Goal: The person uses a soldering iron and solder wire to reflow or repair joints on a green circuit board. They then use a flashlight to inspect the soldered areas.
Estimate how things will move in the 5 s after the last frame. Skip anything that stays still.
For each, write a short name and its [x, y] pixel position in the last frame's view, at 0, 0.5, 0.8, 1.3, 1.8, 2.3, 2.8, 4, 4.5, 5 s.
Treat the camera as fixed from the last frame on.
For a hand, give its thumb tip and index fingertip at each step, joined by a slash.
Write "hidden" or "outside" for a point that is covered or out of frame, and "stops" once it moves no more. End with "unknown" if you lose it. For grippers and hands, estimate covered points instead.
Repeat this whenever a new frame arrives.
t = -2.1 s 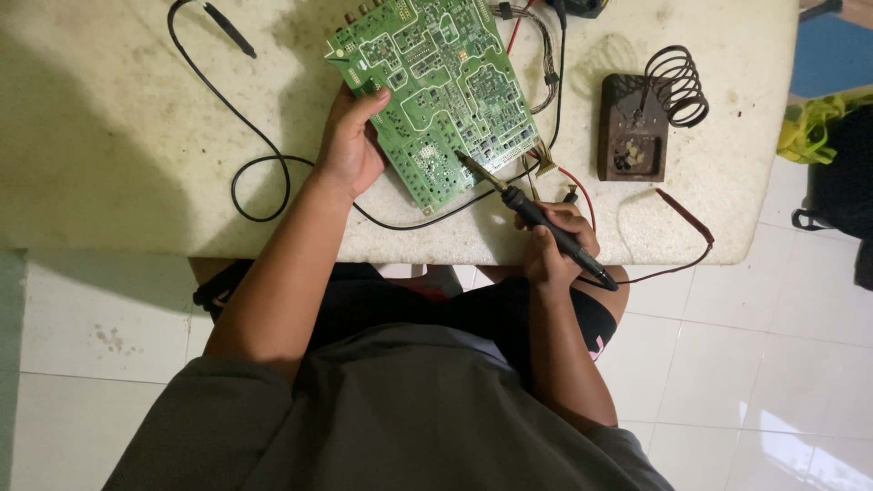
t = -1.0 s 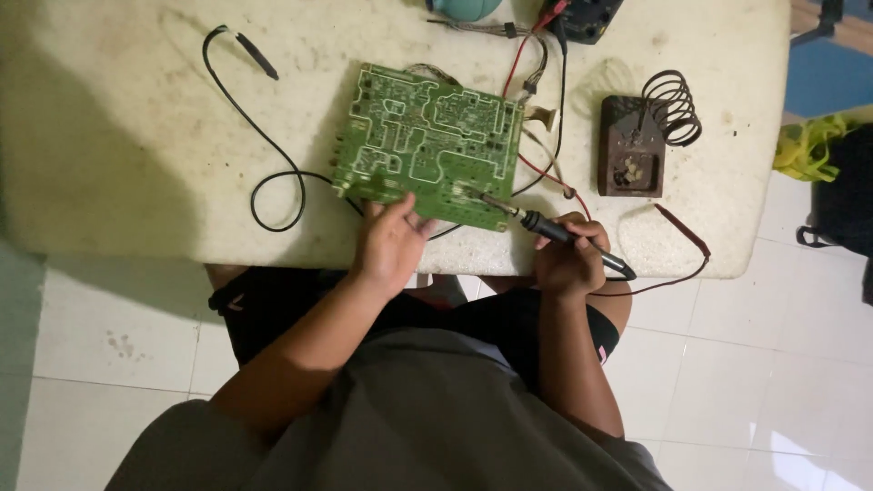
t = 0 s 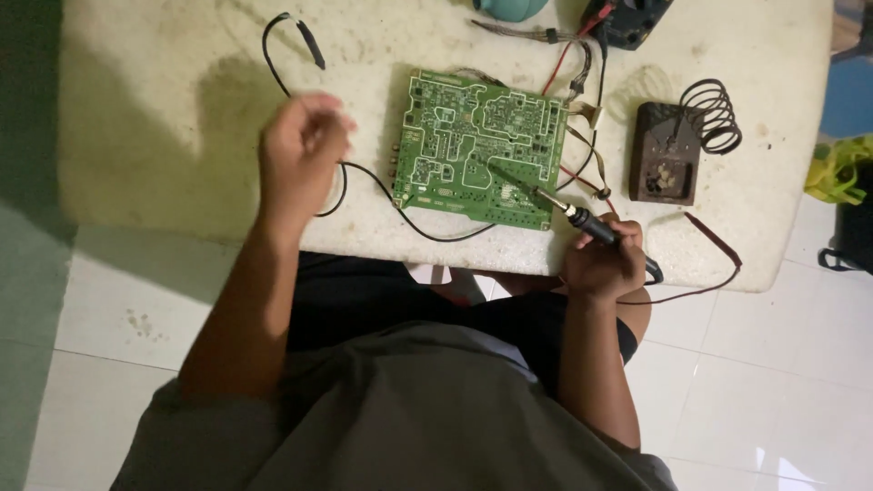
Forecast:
black soldering iron: [589, 225] [592, 227] [592, 230] [593, 226] [604, 224] [575, 177] [557, 195] stops
blue and yellow solder wire spool: hidden outside outside [407, 77] [404, 100] [397, 100] [406, 98] [420, 103] stops
left hand: [341, 130]/[337, 107] [459, 30]/[461, 32] outside [425, 99]/[416, 61] [424, 105]/[426, 95] [419, 107]/[421, 114] [424, 108]/[426, 115] [434, 110]/[436, 121] stops
right hand: [625, 241]/[612, 230] [627, 242]/[613, 228] [624, 245]/[614, 231] [625, 239]/[614, 228] [620, 238]/[627, 217] [583, 186]/[595, 177] [557, 198]/[572, 194] [554, 196]/[567, 193] stops

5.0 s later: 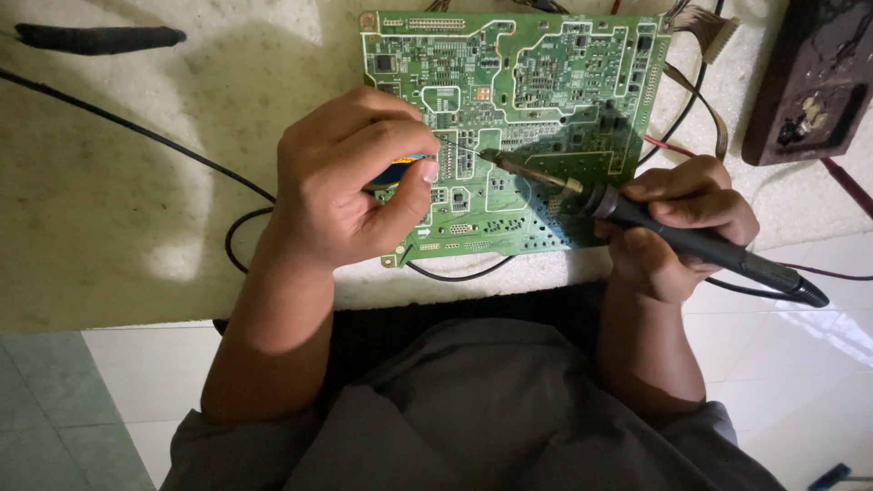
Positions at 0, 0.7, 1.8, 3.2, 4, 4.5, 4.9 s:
black soldering iron: [648, 224] [648, 223] [683, 155] [666, 160] stops
blue and yellow solder wire spool: [398, 169] [398, 168] [410, 87] [429, 92] stops
left hand: [426, 147]/[434, 153] [427, 150]/[434, 152] [446, 70]/[454, 64] [455, 61]/[454, 66] stops
right hand: [638, 227]/[662, 219] [635, 224]/[661, 218] [684, 161]/[708, 152] [667, 166]/[690, 162] [662, 161]/[684, 162] stops

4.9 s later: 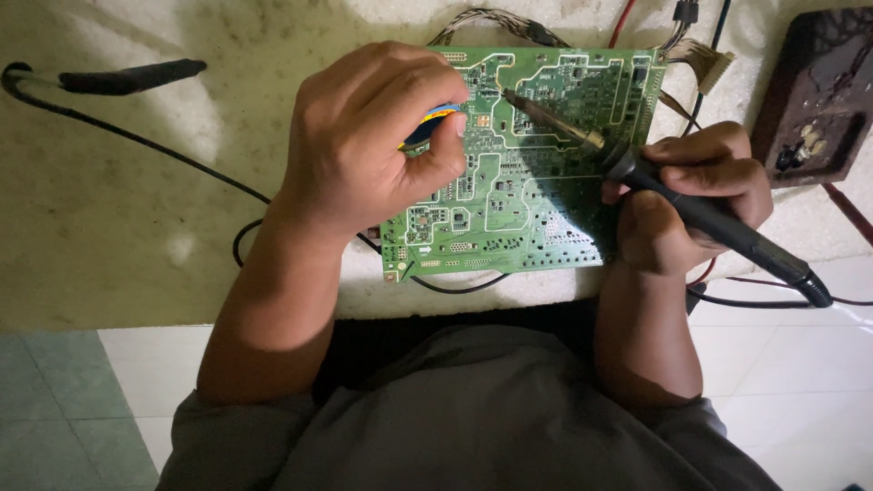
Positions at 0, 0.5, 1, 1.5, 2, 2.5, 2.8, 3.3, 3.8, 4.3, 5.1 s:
black soldering iron: [657, 188] [657, 188] [667, 197] [662, 217] [656, 224] stops
blue and yellow solder wire spool: [430, 125] [430, 125] [422, 134] [444, 152] [456, 150] hidden hidden hidden hidden hidden hidden
left hand: [452, 98]/[454, 104] [449, 99]/[452, 105] [451, 112]/[455, 111] [458, 131]/[455, 137] [461, 129]/[454, 142] [464, 131]/[456, 143] [456, 128]/[454, 144] stops
right hand: [652, 183]/[677, 187] [652, 182]/[676, 186] [665, 202]/[693, 198] [663, 220]/[687, 217] [650, 229]/[671, 222] [642, 220]/[662, 224] stops

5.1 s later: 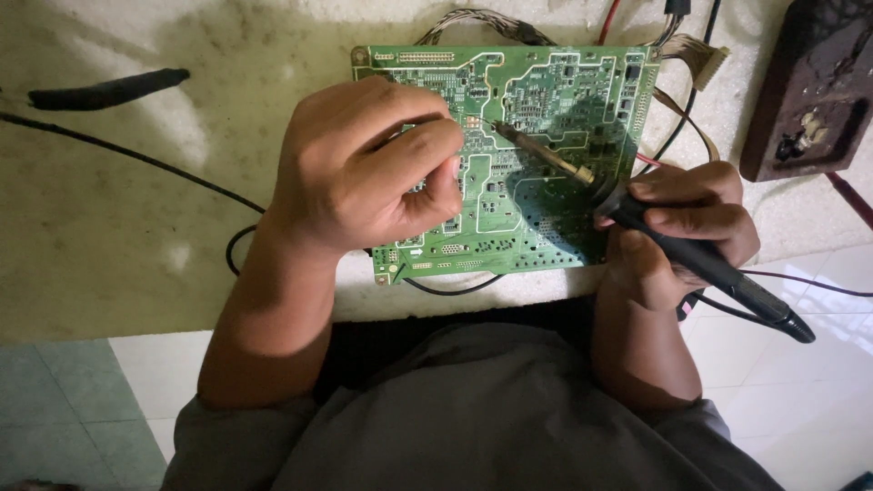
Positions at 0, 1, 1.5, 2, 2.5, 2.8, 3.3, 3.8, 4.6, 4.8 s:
black soldering iron: [647, 225] [645, 229] [680, 229] [683, 228] [590, 238] [614, 212] [649, 199] [649, 206] [643, 216] [641, 215]
blue and yellow solder wire spool: hidden hidden [327, 160] [254, 253] [301, 209] [251, 213] [375, 139] [421, 153] [437, 164] [437, 162]
left hand: [443, 129]/[444, 148] [440, 130]/[441, 150] [373, 162]/[295, 62] [274, 258]/[262, 218] [309, 192]/[306, 183] [272, 210]/[254, 203] [447, 160]/[391, 127] [466, 161]/[428, 140] [481, 169]/[445, 149] [483, 167]/[444, 146]
right hand: [638, 223]/[659, 226] [631, 223]/[653, 226] [693, 247]/[705, 234] [680, 246]/[695, 230] [561, 245]/[595, 237] [619, 231]/[648, 222] [657, 218]/[680, 209] [653, 211]/[675, 228] [652, 220]/[664, 224] [645, 218]/[657, 224]

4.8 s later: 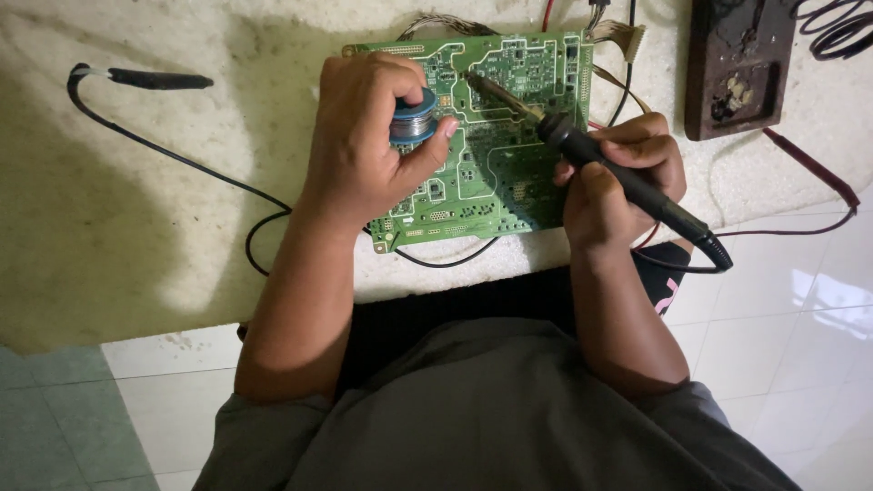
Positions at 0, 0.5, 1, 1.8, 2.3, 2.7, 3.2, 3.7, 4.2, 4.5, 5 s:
black soldering iron: [593, 158] [593, 159] [590, 159] [591, 159] [590, 159] [589, 159] [590, 159] [622, 181] [631, 160] [538, 190] [525, 190]
blue and yellow solder wire spool: [412, 117] [412, 118] [413, 119] [414, 118] [414, 119] [413, 119] [413, 120] [296, 95] [293, 164] [282, 175] [284, 174]
left hand: [450, 119]/[415, 102] [448, 119]/[415, 104] [448, 120]/[417, 105] [449, 120]/[418, 105] [450, 118]/[416, 104] [449, 120]/[415, 106] [449, 119]/[416, 105] [327, 90]/[297, 73] [319, 166]/[300, 145] [307, 168]/[288, 158] [317, 139]/[285, 155]
right hand: [597, 159]/[608, 164] [596, 159]/[609, 161] [589, 161]/[605, 162] [589, 161]/[604, 160] [590, 161]/[603, 161] [588, 160]/[603, 160] [589, 160]/[604, 161] [641, 189]/[642, 183] [653, 179]/[658, 168] [559, 212]/[577, 194] [534, 208]/[555, 190]

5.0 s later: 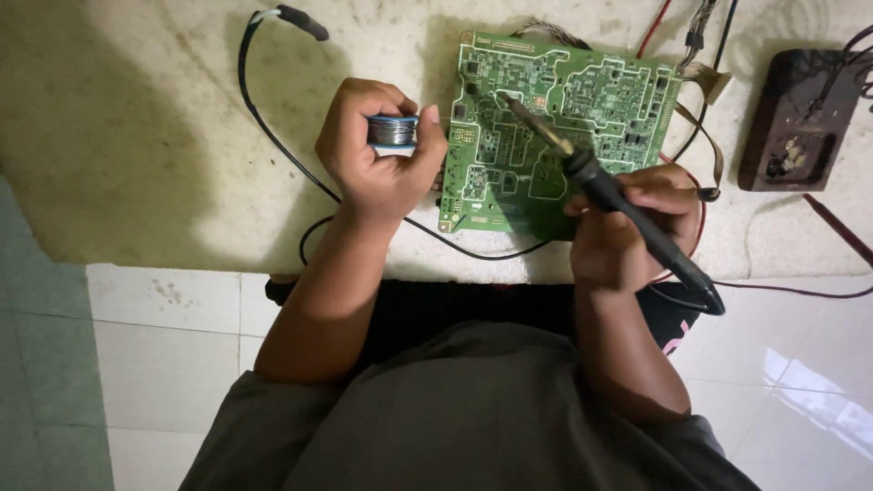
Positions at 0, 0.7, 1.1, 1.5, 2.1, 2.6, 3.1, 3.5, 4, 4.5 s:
black soldering iron: [608, 195] [576, 212] [576, 216] [568, 218] [565, 220] [563, 221] [564, 221] [563, 221] [565, 222] [624, 203]
blue and yellow solder wire spool: [391, 132] [393, 137] [396, 139] [396, 140] [398, 140] [399, 140] [400, 141] [399, 142] [401, 144] [371, 133]
left hand: [432, 106]/[398, 114] [431, 106]/[395, 117] [435, 110]/[399, 118] [435, 112]/[400, 120] [438, 111]/[402, 119] [438, 111]/[405, 118] [440, 110]/[405, 122] [438, 112]/[405, 123] [440, 113]/[407, 124] [410, 103]/[380, 123]
right hand: [617, 212]/[636, 201] [583, 221]/[597, 219] [577, 221]/[593, 221] [565, 225]/[585, 224] [557, 222]/[579, 222] [552, 227]/[575, 224] [553, 225]/[575, 223] [549, 222]/[571, 221] [552, 221]/[573, 222] [624, 224]/[641, 220]

